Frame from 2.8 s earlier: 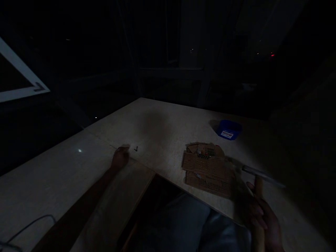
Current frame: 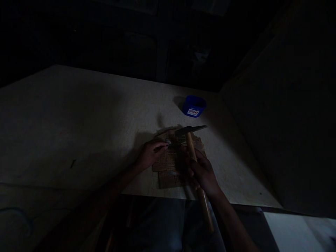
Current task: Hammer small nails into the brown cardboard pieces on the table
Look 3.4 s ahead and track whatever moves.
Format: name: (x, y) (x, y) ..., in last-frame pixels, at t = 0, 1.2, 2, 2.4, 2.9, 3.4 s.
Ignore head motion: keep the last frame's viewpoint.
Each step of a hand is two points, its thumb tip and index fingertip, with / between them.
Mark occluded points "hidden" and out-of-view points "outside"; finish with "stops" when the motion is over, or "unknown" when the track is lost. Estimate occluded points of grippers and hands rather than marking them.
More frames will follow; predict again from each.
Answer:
right hand: (188, 158)/(183, 150) (187, 166)/(184, 153) (185, 170)/(180, 152) (186, 171)/(180, 154) (185, 170)/(179, 156) (183, 169)/(179, 155)

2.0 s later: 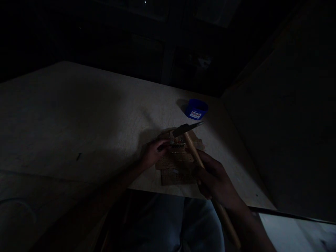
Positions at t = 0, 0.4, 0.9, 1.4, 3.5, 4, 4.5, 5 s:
wooden-handled hammer: (202, 172) (203, 172) (201, 173) (199, 172) (199, 169) (199, 162) stops
right hand: (190, 166)/(184, 151) (190, 167)/(184, 153) (189, 166)/(183, 154) (187, 166)/(182, 153) (187, 164)/(182, 152) (194, 150)/(191, 142) (196, 150)/(192, 142) (196, 152)/(193, 144)

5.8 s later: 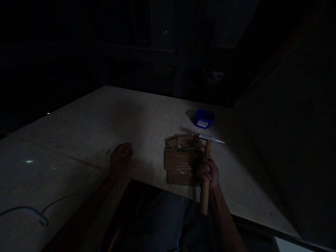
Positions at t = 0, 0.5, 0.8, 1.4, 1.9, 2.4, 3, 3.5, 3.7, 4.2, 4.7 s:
small dark nail: (108, 152) (108, 152) (110, 152) (122, 150) (175, 146) (176, 148) stops
right hand: (205, 159)/(204, 155) (206, 161)/(206, 156) (208, 161)/(207, 154) (210, 161)/(208, 154) (207, 159)/(206, 152) (202, 158)/(200, 152) (202, 158)/(200, 152) (201, 157)/(199, 152) (200, 156)/(198, 151) stops

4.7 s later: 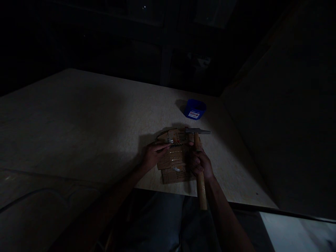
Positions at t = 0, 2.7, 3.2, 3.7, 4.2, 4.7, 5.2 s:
wooden-handled hammer: (200, 164) (197, 171) (197, 170) (196, 169) (191, 169) (193, 169) (189, 172)
left hand: (168, 147)/(171, 145) (167, 149)/(169, 147) (166, 150)/(168, 148) (167, 149)/(167, 142) (168, 150)/(166, 144) (167, 150)/(167, 146) (165, 152)/(165, 149)
right hand: (194, 152)/(191, 145) (184, 162)/(180, 154) unknown

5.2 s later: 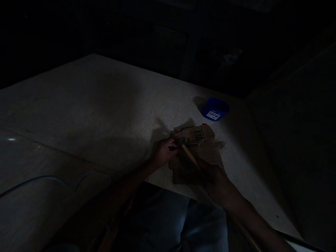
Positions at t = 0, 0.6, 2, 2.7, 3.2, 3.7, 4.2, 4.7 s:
wooden-handled hammer: (205, 178) hidden (215, 163) (219, 165) (219, 168) (236, 179) (288, 229) (298, 251)
brown cardboard stack: (193, 155) (193, 155) (193, 155) (193, 155) (193, 155) (193, 156) (214, 158) (256, 171)
left hand: (177, 150)/(177, 147) (179, 150)/(181, 145) (184, 147)/(184, 147) (184, 149)/(185, 144) (183, 148)/(183, 144) (178, 157)/(170, 144) (200, 153)/(195, 140) (231, 163)/(236, 149)

